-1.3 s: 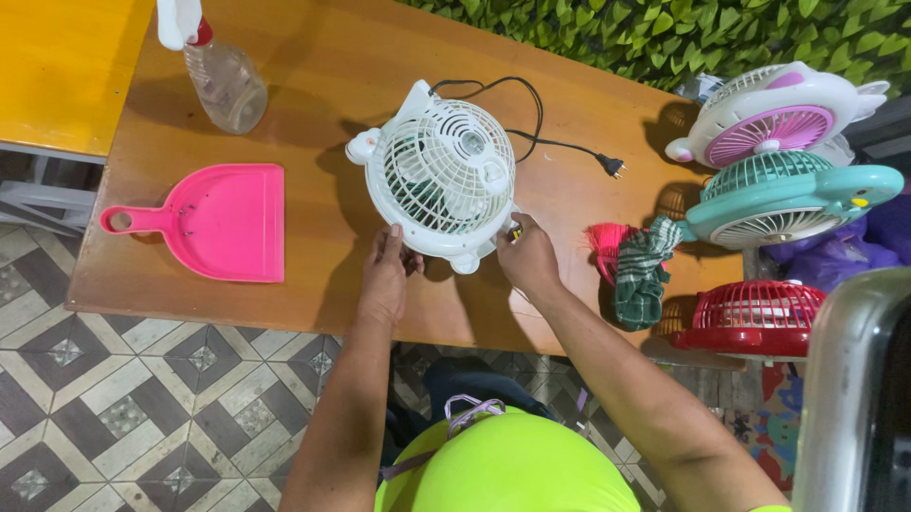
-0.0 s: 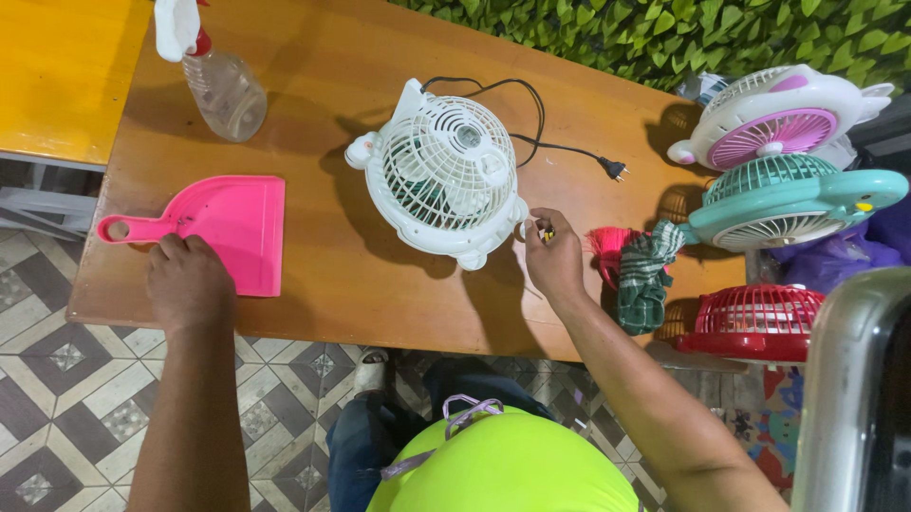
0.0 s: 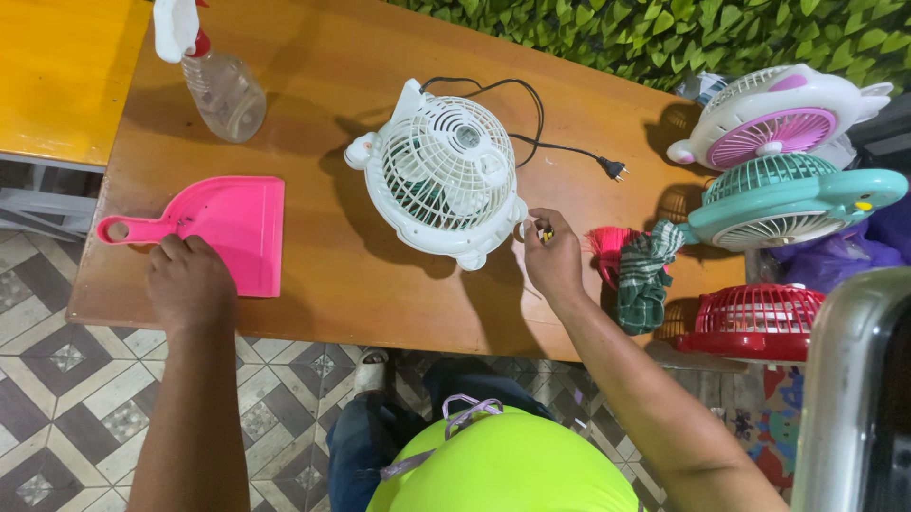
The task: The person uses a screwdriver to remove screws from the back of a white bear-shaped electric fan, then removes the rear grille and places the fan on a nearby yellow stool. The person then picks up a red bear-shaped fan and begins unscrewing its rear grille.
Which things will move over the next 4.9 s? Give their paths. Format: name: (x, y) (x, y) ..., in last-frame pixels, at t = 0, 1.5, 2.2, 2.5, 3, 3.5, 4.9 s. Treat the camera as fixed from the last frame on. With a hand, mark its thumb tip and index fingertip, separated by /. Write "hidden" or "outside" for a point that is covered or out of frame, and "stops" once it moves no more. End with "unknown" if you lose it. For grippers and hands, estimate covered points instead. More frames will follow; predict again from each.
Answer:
white bear-shaped fan: (441, 174) (455, 175) (452, 170) (454, 175) (453, 176) (450, 175) (461, 172)
yellow and black screwdriver: (544, 236) (487, 238) (490, 229) (486, 232) (482, 241) (483, 270) (488, 240)
left hand: (203, 259)/(190, 254) (411, 234)/(419, 235) (417, 239)/(423, 238) (409, 234)/(426, 239) (416, 231)/(421, 226) (413, 229)/(421, 225) (434, 240)/(444, 227)
right hand: (528, 224)/(533, 214) (470, 227)/(485, 217) (478, 211)/(490, 210) (472, 215)/(487, 217) (467, 230)/(475, 224) (468, 270)/(474, 240) (475, 226)/(477, 230)

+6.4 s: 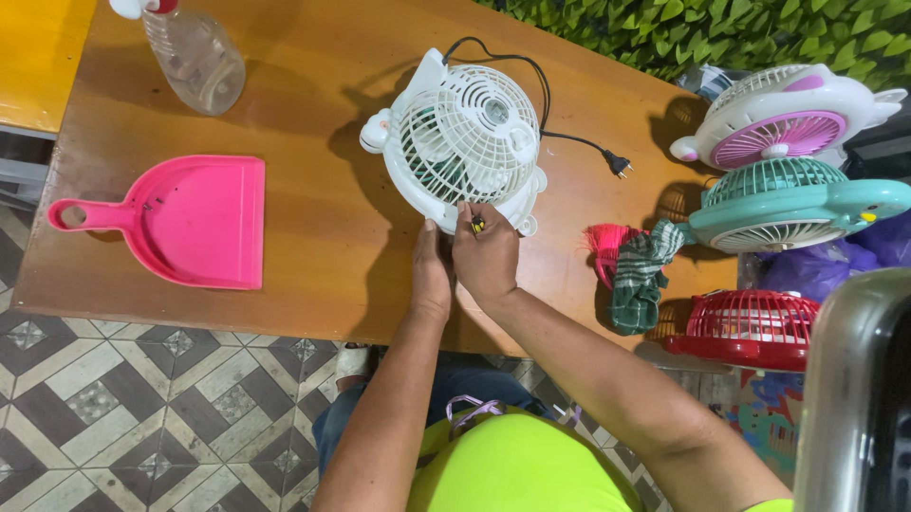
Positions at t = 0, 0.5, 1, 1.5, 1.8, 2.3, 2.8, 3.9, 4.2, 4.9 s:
white bear-shaped fan: (458, 142) (454, 153) (454, 156) (450, 162) (450, 162) (443, 159) (441, 156) (447, 156) stops
yellow and black screwdriver: (475, 223) (455, 245) (553, 230) (576, 225) (574, 227) (546, 207) (511, 208) (565, 170) (535, 122) (501, 117)
left hand: (427, 223)/(451, 216) (429, 213)/(439, 220) (419, 219)/(423, 228) (416, 285)/(428, 284) (418, 294)/(432, 289) (467, 244)/(464, 237) (454, 244)/(438, 224) (438, 245)/(426, 240) (386, 203)/(373, 194) (398, 213)/(409, 221)
right hand: (462, 205)/(464, 212) (447, 241)/(452, 212) (544, 212)/(529, 216) (600, 211)/(582, 220) (591, 212)/(578, 220) (528, 202)/(533, 188) (489, 213)/(496, 200) (545, 155)/(547, 157) (518, 119)/(519, 126) (463, 162)/(504, 115)

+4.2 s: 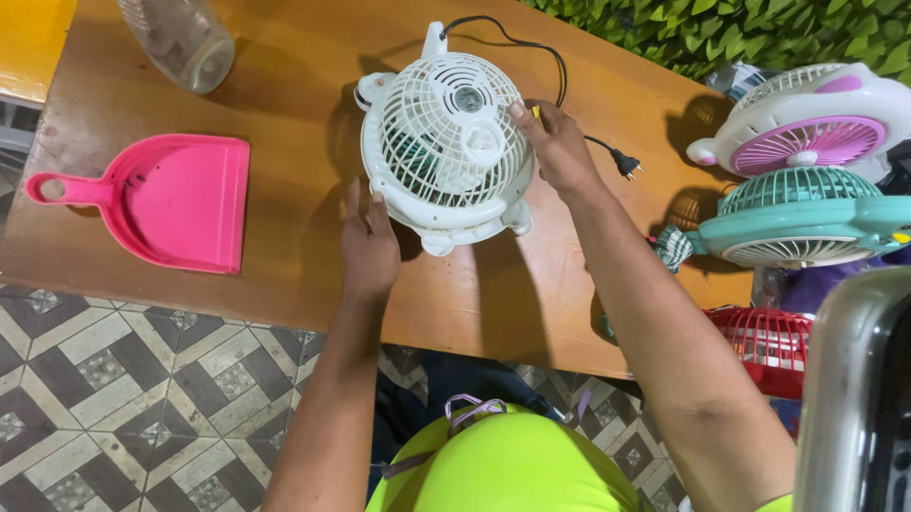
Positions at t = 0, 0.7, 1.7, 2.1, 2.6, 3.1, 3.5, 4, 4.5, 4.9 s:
yellow and black screwdriver: (537, 115) (498, 106) (471, 157) (553, 211) (517, 266) stops
left hand: (378, 193)/(366, 184) (393, 204)/(405, 213) (394, 198)/(381, 183) (353, 183)/(334, 148) (350, 170)/(327, 111) (366, 163)/(351, 104) (379, 194)/(349, 149) (395, 223)/(372, 209) (395, 228)/(367, 204) (392, 210)/(380, 215)
right hand: (516, 111)/(519, 118) (456, 153)/(501, 105) (463, 177)/(476, 149) (549, 224)/(547, 207) (515, 278)/(505, 256) (529, 229)/(533, 221) (538, 181)/(534, 165) (538, 198)/(542, 186) (535, 203)/(550, 185) (515, 209)/(495, 214)

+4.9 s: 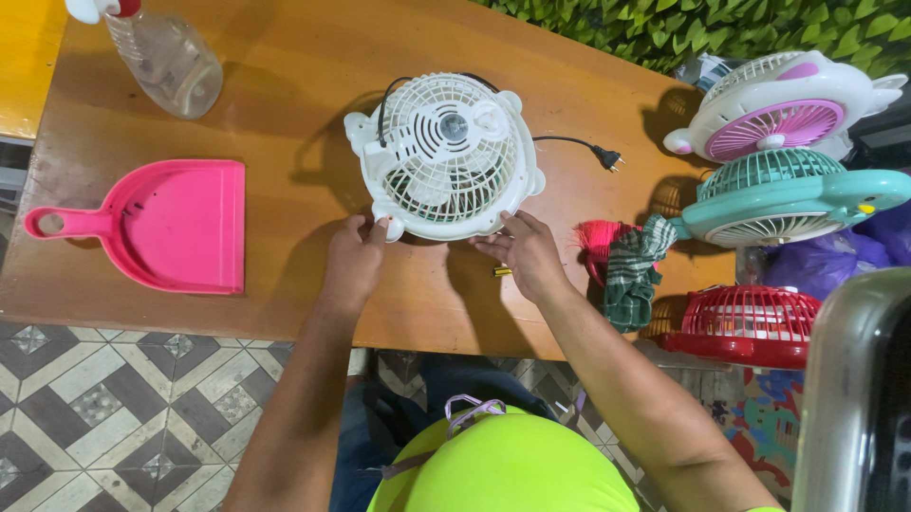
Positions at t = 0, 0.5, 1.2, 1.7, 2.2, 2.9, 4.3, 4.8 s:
yellow and black screwdriver: (505, 270) (505, 270) (505, 270) (505, 270) (511, 270) (567, 235) (491, 274) (484, 290)
left hand: (385, 217)/(373, 223) (379, 210)/(393, 239) (396, 225)/(409, 246) (413, 237)/(415, 241) (417, 243)/(403, 261) (416, 243)/(400, 258) (408, 250)/(412, 235) (418, 248)/(425, 240)
right hand: (506, 209)/(487, 215) (508, 204)/(485, 217) (503, 208)/(487, 213) (508, 206)/(493, 209) (511, 289)/(510, 264) (574, 229)/(575, 233) (505, 279)/(497, 267) (491, 302)/(489, 280)

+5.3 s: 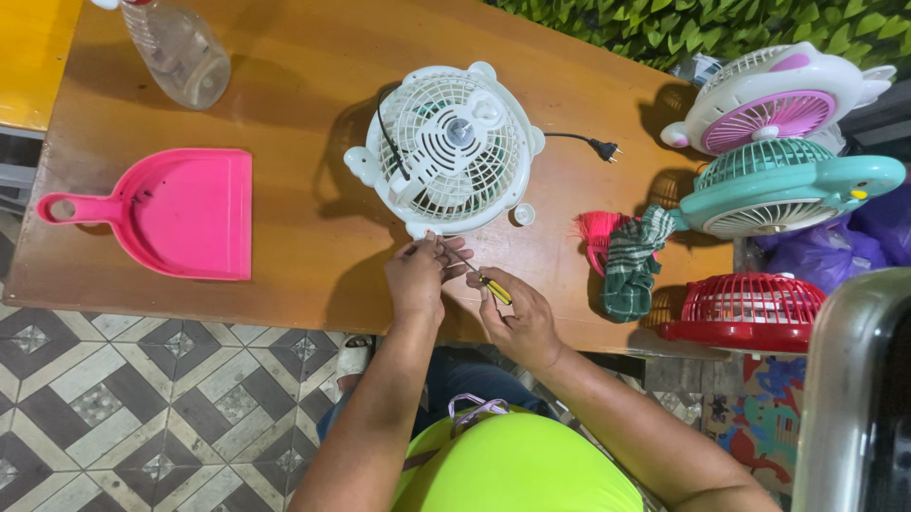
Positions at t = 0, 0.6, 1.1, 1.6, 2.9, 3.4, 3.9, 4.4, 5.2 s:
yellow and black screwdriver: (483, 277) (473, 270) (463, 246) (451, 210) hidden hidden hidden (485, 205) (579, 233)
left hand: (431, 235)/(444, 240) (427, 234)/(443, 242) (416, 237)/(417, 249) (419, 238)/(419, 253) (432, 259)/(400, 229) (432, 260)/(400, 230) (428, 258)/(396, 227) (277, 232)/(267, 230) (172, 221)/(145, 211)
right hand: (483, 293)/(483, 269) (473, 284)/(475, 262) (462, 260)/(467, 241) (433, 216)/(470, 216) (426, 225)/(453, 211) (426, 222)/(454, 213) (420, 222)/(459, 208) (479, 199)/(487, 203) (602, 229)/(598, 249)

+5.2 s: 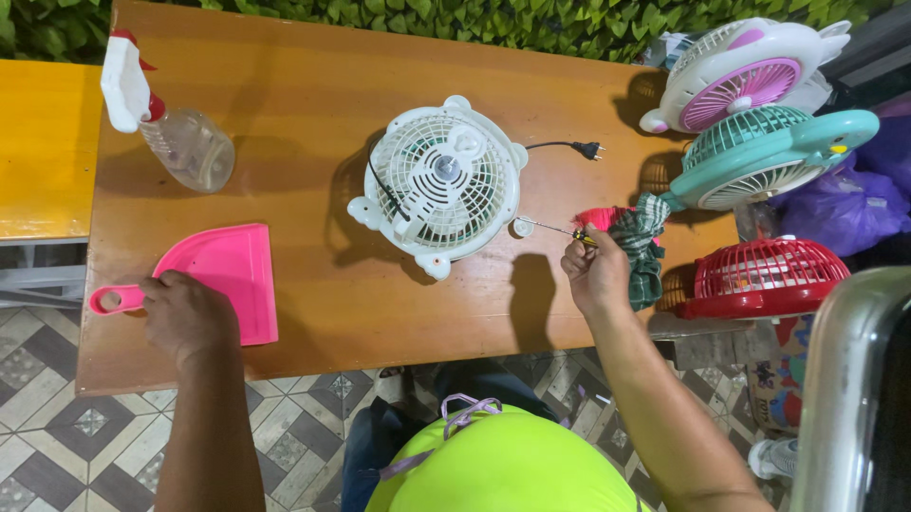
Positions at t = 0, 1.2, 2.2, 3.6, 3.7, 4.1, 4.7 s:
yellow and black screwdriver: (572, 233) (571, 242) (593, 234) (578, 244) (577, 241) (575, 240) (552, 213)
left hand: (195, 291)/(170, 286) (477, 256)/(481, 247) (518, 246)/(521, 241) (518, 222)/(525, 222) (515, 220)/(526, 221) (515, 220)/(525, 221) (472, 280)/(475, 288)
right hand: (592, 227)/(592, 245) (598, 230)/(589, 245) (612, 227)/(602, 229) (578, 252)/(584, 241) (577, 249)/(583, 239) (571, 245)/(576, 236) (546, 220)/(556, 210)

